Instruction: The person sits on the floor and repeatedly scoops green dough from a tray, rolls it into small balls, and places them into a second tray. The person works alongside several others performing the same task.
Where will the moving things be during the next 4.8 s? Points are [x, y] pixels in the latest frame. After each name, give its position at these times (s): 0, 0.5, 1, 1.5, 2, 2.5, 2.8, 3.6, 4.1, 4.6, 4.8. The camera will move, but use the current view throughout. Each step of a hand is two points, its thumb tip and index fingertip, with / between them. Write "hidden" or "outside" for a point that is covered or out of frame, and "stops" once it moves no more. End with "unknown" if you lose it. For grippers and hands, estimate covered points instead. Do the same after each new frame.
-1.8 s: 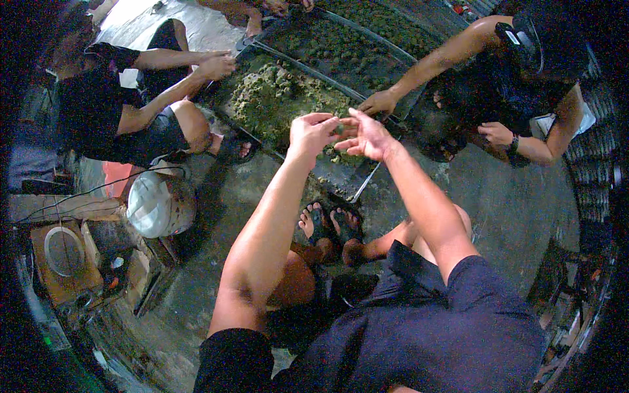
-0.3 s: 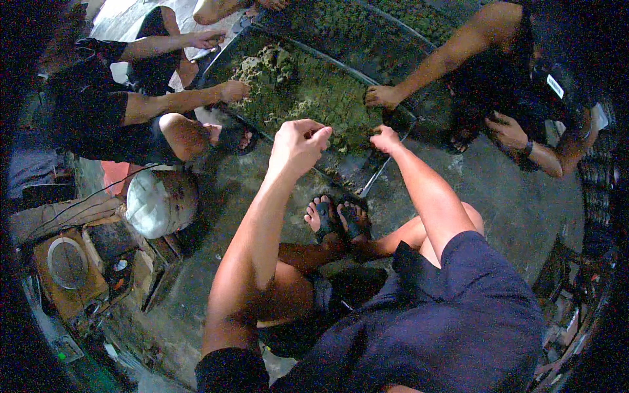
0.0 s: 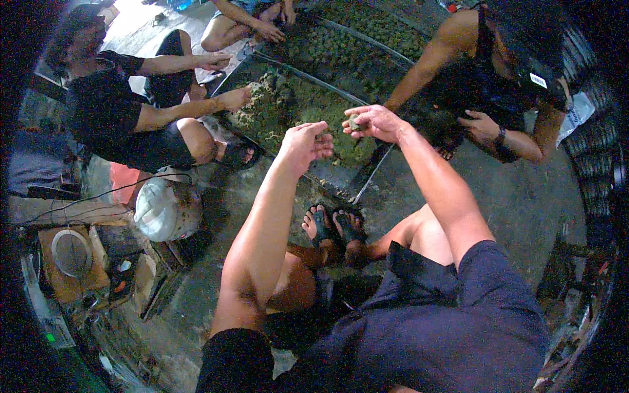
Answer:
small green dough ball: [321, 139] [340, 145] [334, 146] hidden hidden hidden hidden hidden [339, 140] [329, 138] [324, 143]
small green dough ball: [355, 123] [360, 140] [352, 136] [357, 142] [362, 148] [338, 138] [387, 130] [353, 130] [359, 133] [366, 129] [392, 130]
left hand: [323, 122]/[326, 126] [346, 125]/[350, 122] [333, 126]/[339, 123] [280, 110]/[300, 138] [354, 122]/[353, 125] [318, 127]/[336, 131] [300, 115]/[314, 137] [346, 125]/[346, 121] [345, 124]/[346, 125] [329, 115]/[335, 124] [317, 108]/[324, 126]
right hand: [356, 121]/[346, 114] [351, 145]/[343, 120] [347, 135]/[342, 118] [362, 101]/[374, 133] [357, 112]/[342, 120] [331, 142]/[326, 117] [391, 95]/[385, 120] [348, 141]/[343, 122] [353, 136]/[348, 121] [369, 118]/[360, 112] [389, 105]/[386, 118]

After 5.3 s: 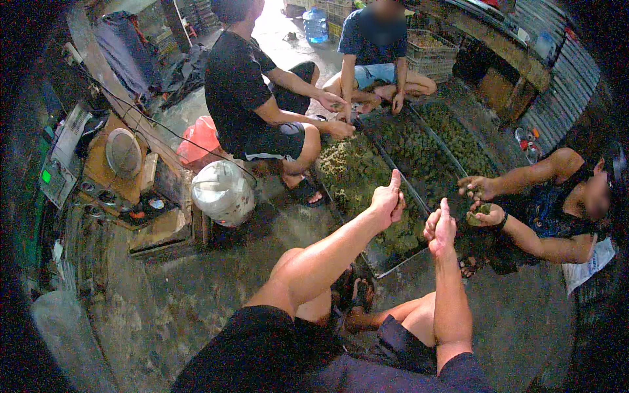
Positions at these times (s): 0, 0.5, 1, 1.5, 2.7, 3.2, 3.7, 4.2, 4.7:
small green dough ball: [390, 206] [393, 200] [405, 207] hidden [393, 203] [399, 208] [401, 217] [382, 208] [375, 209]
left hand: [397, 171]/[401, 196] [391, 176]/[401, 193] [408, 184]/[413, 203] [399, 176]/[404, 197] [390, 177]/[397, 193] [405, 190]/[407, 199] [410, 198]/[411, 209] [388, 183]/[390, 204] [390, 175]/[389, 199]
right hand: [445, 200]/[439, 221] [447, 202]/[441, 220] [438, 202]/[430, 206] [447, 199]/[443, 224] [443, 206]/[439, 219] [446, 205]/[434, 209] [448, 204]/[440, 209] [445, 200]/[437, 206] [443, 204]/[438, 212]

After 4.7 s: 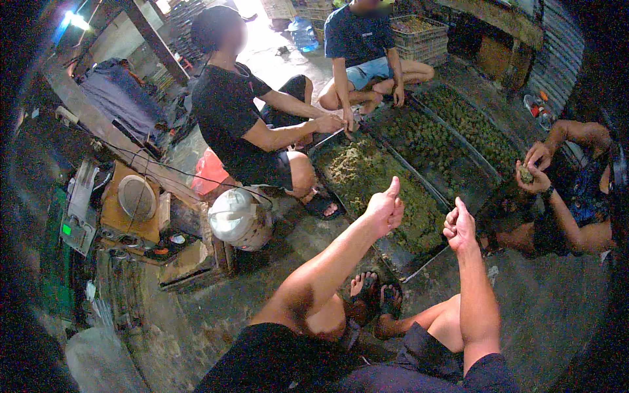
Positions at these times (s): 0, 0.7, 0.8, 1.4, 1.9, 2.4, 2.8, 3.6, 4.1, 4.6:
small green dough ball: [452, 213] [449, 214] [450, 212] hidden hidden [409, 229] hidden hidden hidden hidden
left hand: [394, 179]/[396, 205] [372, 189]/[382, 211] [375, 196]/[383, 210] [376, 192]/[380, 210] [393, 219]/[395, 219] [413, 241]/[414, 216] [377, 203]/[374, 199] [375, 236]/[372, 230] [386, 238]/[382, 230] [390, 241]/[387, 237]
right hand: [459, 198]/[454, 209] [454, 199]/[447, 203] [454, 198]/[447, 202] [445, 202]/[443, 215] [413, 251]/[410, 246] [414, 216]/[403, 223] [426, 223]/[423, 226] [420, 242]/[435, 233] [408, 257]/[425, 244] [401, 261]/[412, 252]

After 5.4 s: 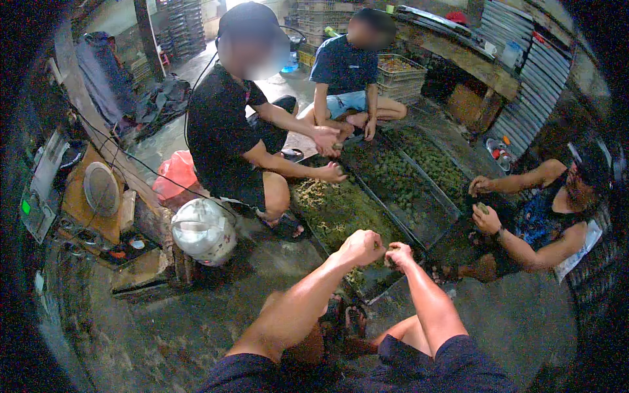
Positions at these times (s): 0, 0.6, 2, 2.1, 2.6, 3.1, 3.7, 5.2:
large green dough lump: [389, 258] [405, 237] [402, 240] [405, 240] [405, 241] [414, 228] [407, 237] [403, 229]
left hand: [382, 251]/[379, 246] [368, 251]/[362, 247] [378, 252]/[371, 248] [382, 252]/[375, 248] [375, 250]/[369, 247] [377, 251]/[371, 247] [375, 253]/[368, 250] [374, 254]/[366, 251]
right hand: [387, 254]/[391, 248] [402, 219]/[405, 223] [406, 230]/[402, 220] [408, 227]/[405, 220] [408, 215]/[405, 229] [417, 219]/[410, 218] [411, 214]/[405, 224] [411, 214]/[402, 219]

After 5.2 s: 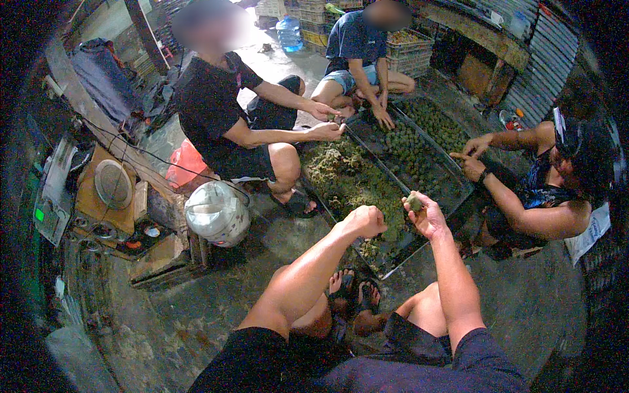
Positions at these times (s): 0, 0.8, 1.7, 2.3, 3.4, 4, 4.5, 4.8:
large green dough lump: [415, 203] [424, 197] [417, 210] [399, 213] [391, 209] [357, 211] [363, 221] [367, 227]
left hand: [385, 229]/[378, 226] [393, 224]/[388, 219] [392, 224]/[384, 220] [397, 204]/[397, 203] [392, 183]/[395, 199] [361, 183]/[370, 196] [382, 205]/[384, 219] [380, 203]/[380, 213]
right hand: [422, 187]/[414, 193] [437, 186]/[420, 191] [427, 188]/[414, 197] [390, 221]/[396, 194] [427, 194]/[417, 197] [394, 186]/[390, 204] [407, 210]/[405, 211] [385, 212]/[392, 217]

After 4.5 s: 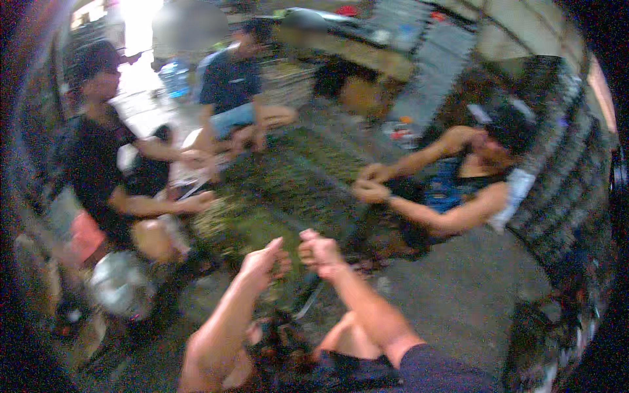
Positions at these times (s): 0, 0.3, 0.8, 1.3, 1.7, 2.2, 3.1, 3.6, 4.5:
large green dough lump: [265, 259] [270, 263] [284, 252] [282, 256] [275, 258] [275, 262] [276, 262] [274, 262] [266, 256]
left hand: [278, 240]/[285, 252] [276, 238]/[279, 247] [285, 245]/[284, 239] [283, 242]/[286, 242] [278, 240]/[281, 241] [279, 247]/[283, 246] [279, 247]/[283, 246] [279, 244]/[281, 244] [260, 230]/[270, 243]
right hand: [304, 239]/[303, 240] [283, 245]/[292, 248] [284, 253]/[281, 239] [294, 244]/[287, 239] [306, 229]/[302, 240] [284, 256]/[283, 245] [296, 250]/[291, 247] [310, 225]/[312, 252] [299, 235]/[308, 257]

